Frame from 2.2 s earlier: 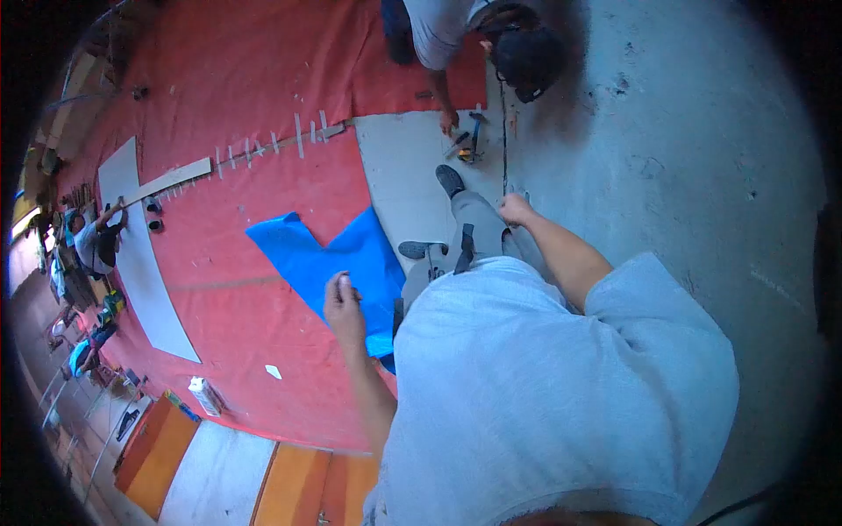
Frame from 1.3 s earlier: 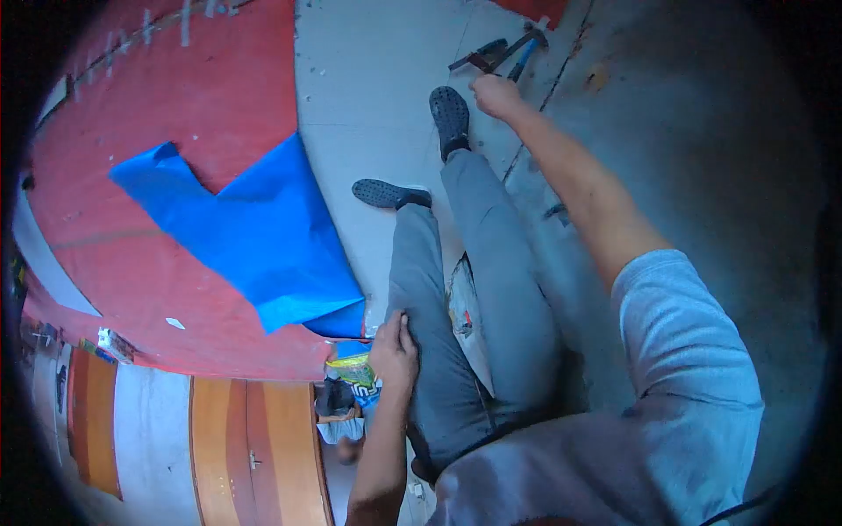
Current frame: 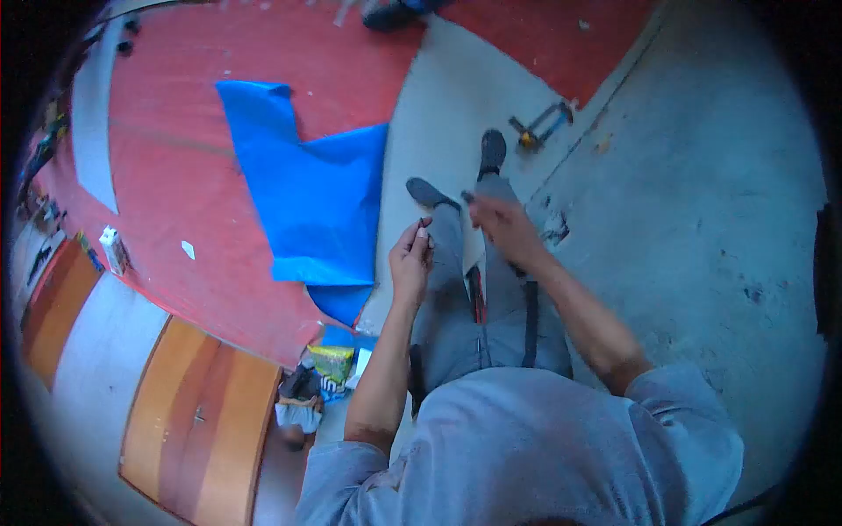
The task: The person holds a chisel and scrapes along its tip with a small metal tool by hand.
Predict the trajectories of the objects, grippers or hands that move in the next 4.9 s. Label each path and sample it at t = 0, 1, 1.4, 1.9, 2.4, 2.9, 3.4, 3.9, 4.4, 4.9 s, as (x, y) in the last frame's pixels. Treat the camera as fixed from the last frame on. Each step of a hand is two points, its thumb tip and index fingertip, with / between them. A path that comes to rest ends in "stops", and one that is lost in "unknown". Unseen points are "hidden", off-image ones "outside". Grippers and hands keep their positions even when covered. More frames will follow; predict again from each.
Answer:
black-handled chisel: (484, 210) outside outside outside outside outside outside outside outside outside
thin dark pencil-like tool: (417, 234) (397, 525) outside outside outside outside outside outside outside outside
left hand: (423, 230)/(430, 224) outside/(381, 519) outside outside outside outside outside outside outside outside
right hand: (473, 209)/(466, 206) outside outside outside outside outside outside outside outside outside

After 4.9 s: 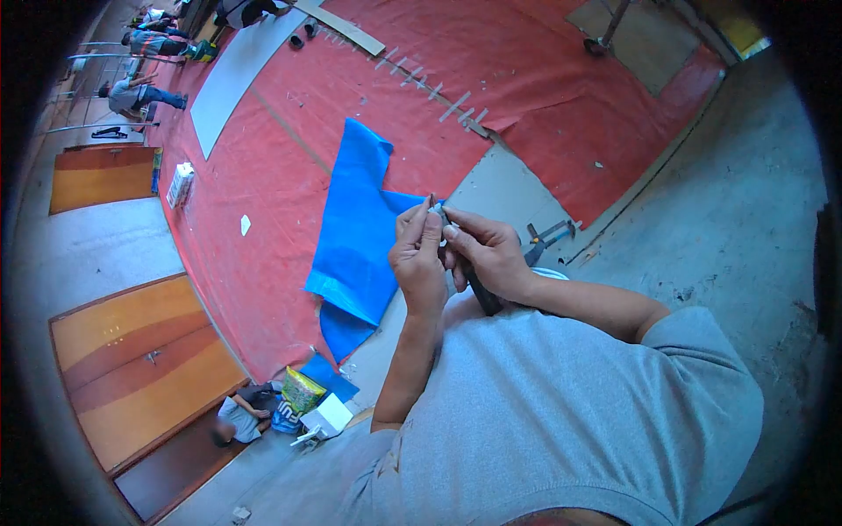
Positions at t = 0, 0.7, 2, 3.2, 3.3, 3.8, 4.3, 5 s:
black-handled chisel: (467, 267) (468, 266) (467, 268) (475, 279) (476, 278) (478, 282) (475, 280) (476, 255)
thin dark pencil-like tool: (430, 205) (435, 207) (431, 207) (437, 226) (439, 220) (443, 220) (441, 222) (437, 237)
left hand: (430, 216)/(433, 198) (434, 218)/(442, 207) (432, 218)/(434, 200) (446, 234)/(453, 234) (444, 228)/(448, 221) (447, 231)/(449, 218) (444, 229)/(447, 224) (432, 221)/(443, 209)
right hand: (450, 231)/(433, 213) (453, 232)/(448, 229) (449, 232)/(444, 232) (460, 242)/(455, 243) (460, 241)/(454, 242) (462, 247)/(457, 248) (458, 244)/(454, 244) (470, 215)/(462, 213)

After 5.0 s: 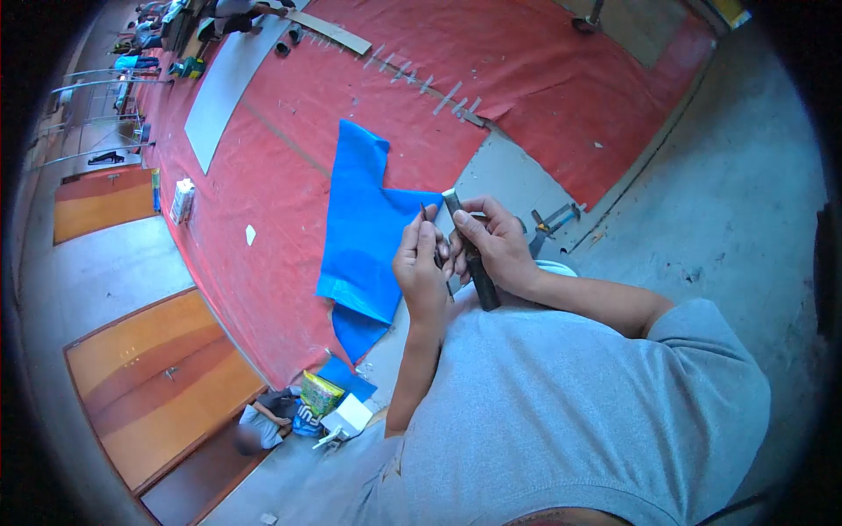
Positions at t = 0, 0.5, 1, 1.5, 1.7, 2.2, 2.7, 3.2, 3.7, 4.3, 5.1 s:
black-handled chisel: (472, 256) (466, 252) (459, 234) (427, 213) (397, 201) (276, 153) (230, 137) (182, 125) (173, 127) (148, 158) (137, 185)
thin dark pencil-like tool: (432, 241) (430, 259) (394, 208) (367, 215) (344, 206) (247, 172) (212, 161) (172, 151) (168, 148) (145, 176) (137, 201)
left hand: (425, 225)/(435, 212) (409, 213)/(417, 206) (408, 185)/(413, 191) (376, 188)/(384, 194) (349, 182)/(356, 187) (249, 154)/(255, 155) (213, 143)/(218, 145) (174, 136)/(177, 137) (169, 138)/(174, 138) (146, 166)/(149, 166) (138, 193)/(140, 194)
right hand: (462, 216)/(455, 214) (452, 215)/(441, 214) (435, 211)/(428, 209) (405, 208)/(401, 205) (376, 196)/(375, 195) (262, 155)/(267, 156) (226, 142)/(228, 142) (179, 129)/(182, 131) (172, 130)/(173, 132) (147, 161)/(149, 161) (138, 186)/(137, 188)

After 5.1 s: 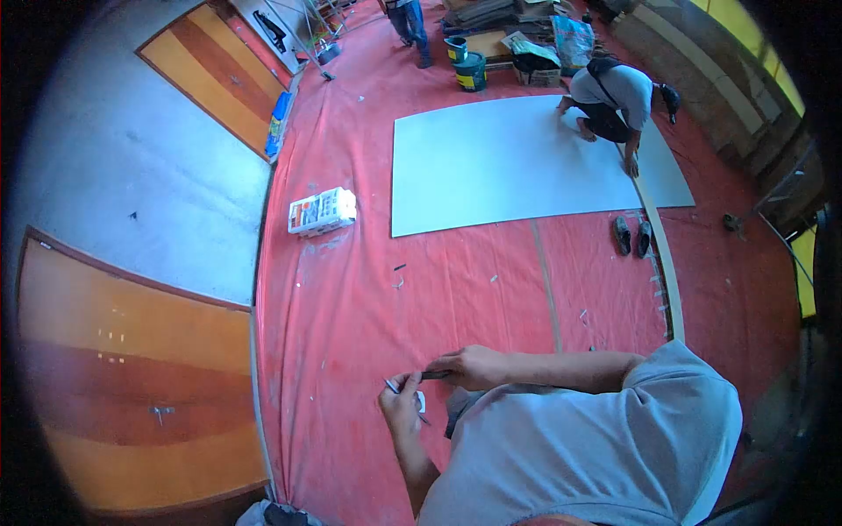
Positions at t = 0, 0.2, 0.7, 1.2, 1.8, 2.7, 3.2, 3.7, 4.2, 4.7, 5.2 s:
black-handled chisel: (442, 373) (420, 323) (413, 261) (414, 224) (414, 223) (400, 219) (398, 219) (389, 225) (386, 230) stops
thin dark pencil-like tool: (399, 393) (383, 336) (382, 273) (381, 227) (384, 203) (382, 190) (385, 191) (382, 195) (375, 197) (373, 195) (368, 195)
left hand: (414, 373)/(415, 378) (396, 316)/(400, 325) (374, 249)/(391, 250) (378, 213)/(387, 212) (381, 197)/(390, 190) (377, 197)/(385, 187) (379, 198)/(387, 191) (378, 201)/(386, 196) (372, 204)/(378, 194) stops
right hand: (447, 385)/(429, 373) (424, 336)/(410, 318) (403, 254)/(407, 238) (405, 219)/(405, 204) (401, 204)/(400, 198) (391, 200)/(390, 195) (390, 199)/(391, 199) (383, 203)/(380, 221) (381, 212)/(380, 232) stops

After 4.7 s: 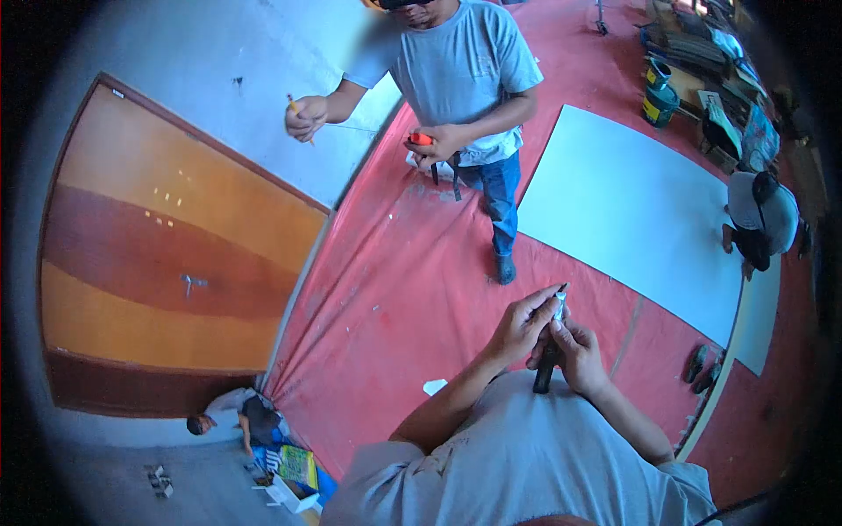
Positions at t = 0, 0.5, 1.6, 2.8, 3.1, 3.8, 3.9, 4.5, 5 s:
black-handled chisel: (550, 347) (549, 350) (560, 321) (548, 349) (550, 345) stops
thin dark pencil-like tool: (562, 289) (558, 290) (561, 268) (549, 301) (546, 295) (555, 293) (556, 292) (560, 291) (563, 291)
left hand: (555, 303)/(565, 286) (553, 304)/(561, 286) (556, 277)/(564, 267) (547, 306)/(551, 309) (542, 301)/(553, 295) (547, 309)/(557, 291) (547, 308)/(558, 289) (550, 304)/(559, 287) (557, 304)/(563, 292)
right hand: (558, 321)/(541, 337) (556, 325)/(540, 344) (562, 299)/(550, 320) (550, 328)/(536, 345) (552, 326)/(538, 344) (555, 328)/(539, 345) (556, 325)/(541, 344) stops

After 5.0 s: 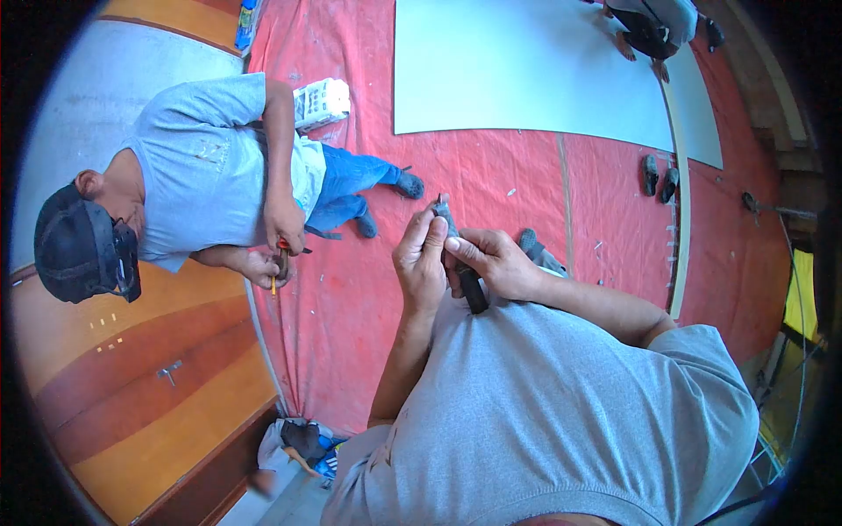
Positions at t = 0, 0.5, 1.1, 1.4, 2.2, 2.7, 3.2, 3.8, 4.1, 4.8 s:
black-handled chisel: (460, 263) (463, 261) (470, 239) (465, 240) (443, 231) (446, 255) (433, 319) (468, 301) (477, 290) (474, 293)
thin dark pencil-like tool: (439, 200) (439, 205) (432, 201) (425, 206) (412, 188) (415, 201) (406, 255) (447, 238) (457, 230) (453, 228)
left hand: (438, 219)/(441, 200) (440, 219)/(444, 209) (432, 205)/(441, 196) (425, 205)/(438, 205) (405, 190)/(416, 173) (410, 212)/(425, 191) (402, 273)/(408, 249) (445, 254)/(451, 234) (456, 241)/(463, 227) (450, 242)/(456, 223)
right hand: (450, 239)/(448, 266) (452, 239)/(451, 264) (469, 205)/(461, 231) (463, 207)/(457, 232) (431, 209)/(429, 238) (434, 233)/(426, 256) (421, 297)/(418, 318) (459, 280)/(454, 302) (470, 267)/(465, 290) (467, 272)/(463, 294)

